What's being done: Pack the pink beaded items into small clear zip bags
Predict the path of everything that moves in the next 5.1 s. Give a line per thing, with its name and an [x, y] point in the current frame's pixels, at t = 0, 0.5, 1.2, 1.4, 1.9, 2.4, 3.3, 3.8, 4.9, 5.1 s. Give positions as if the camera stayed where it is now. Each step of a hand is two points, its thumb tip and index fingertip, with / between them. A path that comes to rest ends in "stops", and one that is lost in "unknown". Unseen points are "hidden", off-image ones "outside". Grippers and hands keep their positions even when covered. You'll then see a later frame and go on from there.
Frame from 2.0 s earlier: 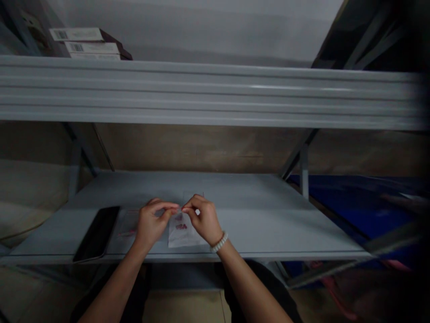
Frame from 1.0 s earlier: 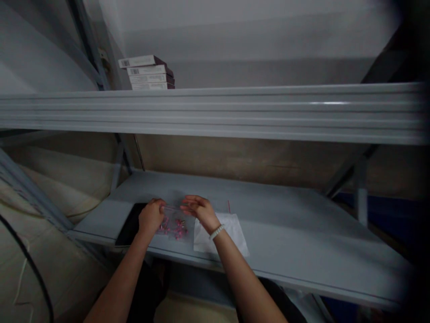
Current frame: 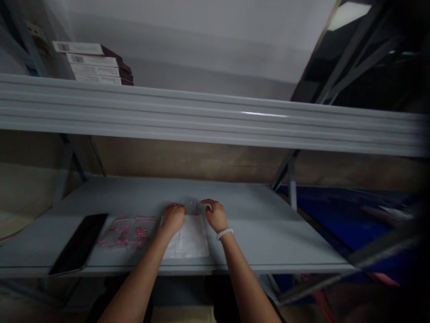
small clear zip bag with red seal: [194, 208] [198, 209] [177, 246] [174, 245] [165, 236] [150, 223] [151, 223] [153, 225] [153, 222] [152, 222]
small pink beaded items: [168, 226] [168, 226] [168, 226] [168, 226] [168, 226] [173, 225] [171, 224] [164, 217] hidden hidden
left hand: [180, 214]/[187, 213] [183, 214]/[193, 206] [179, 237]/[176, 248] [171, 245]/[169, 250] [172, 242]/[171, 223] [163, 223]/[157, 209] [165, 221]/[159, 208] [167, 224]/[163, 212] [166, 218]/[163, 209] [166, 218]/[163, 209]
right hand: [209, 209]/[201, 203] [202, 208]/[200, 209] [178, 245]/[181, 248] [182, 240]/[184, 244] [177, 233]/[180, 238] [173, 227]/[171, 228] [169, 227]/[168, 228] [168, 212]/[166, 215] [169, 222]/[167, 223] [169, 217]/[167, 218]

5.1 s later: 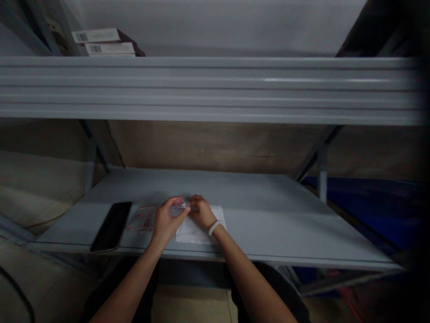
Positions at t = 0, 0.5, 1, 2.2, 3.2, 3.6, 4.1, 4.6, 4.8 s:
small clear zip bag with red seal: [178, 210] [180, 211] [179, 211] [182, 211] [194, 217] [193, 221] [194, 223] [189, 221] [188, 221]
small pink beaded items: hidden hidden hidden [187, 204] [194, 224] [194, 224] [192, 226] [190, 226] [188, 228]
left hand: [187, 208]/[183, 199] [190, 208]/[185, 200] [189, 208]/[184, 199] [190, 210]/[186, 201] [186, 210]/[185, 213] [189, 213]/[192, 209] [188, 210]/[192, 212] [182, 207]/[185, 211] [179, 207]/[183, 209]
right hand: [188, 207]/[187, 208] [190, 204]/[188, 204] [191, 206]/[190, 206] [190, 199]/[188, 199] [204, 204]/[208, 204] [201, 210]/[201, 212] [200, 211]/[199, 213] [203, 211]/[201, 213] [199, 209]/[201, 212]

